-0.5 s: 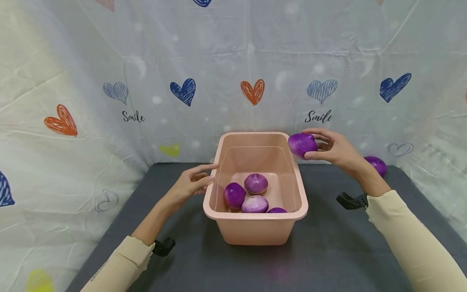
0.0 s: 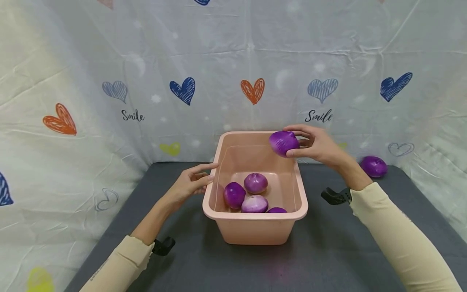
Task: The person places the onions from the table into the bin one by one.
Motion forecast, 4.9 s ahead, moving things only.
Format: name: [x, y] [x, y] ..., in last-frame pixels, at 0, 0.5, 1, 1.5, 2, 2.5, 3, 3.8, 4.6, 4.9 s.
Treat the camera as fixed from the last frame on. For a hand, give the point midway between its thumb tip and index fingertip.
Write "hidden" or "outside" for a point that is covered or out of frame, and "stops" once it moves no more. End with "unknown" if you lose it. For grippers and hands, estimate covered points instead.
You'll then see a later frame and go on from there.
purple onion: [284, 144] [265, 146] [239, 177] stops
right hand: [270, 142] [252, 146] [261, 148] [289, 151] [320, 163] [358, 177] [380, 179] [369, 170] [361, 168] [357, 165]

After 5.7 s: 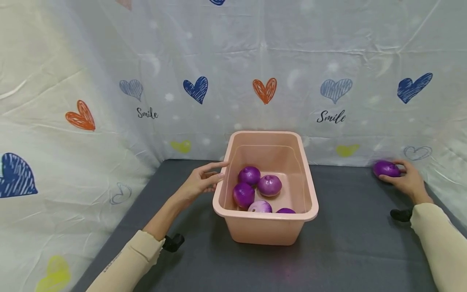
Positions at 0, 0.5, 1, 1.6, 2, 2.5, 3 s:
purple onion: [386, 170] [392, 171] [395, 170] [376, 163] [349, 155] [324, 146] [304, 145]
right hand: [368, 168] [372, 168] [377, 167] [361, 160] [335, 152] [311, 144] [293, 145]

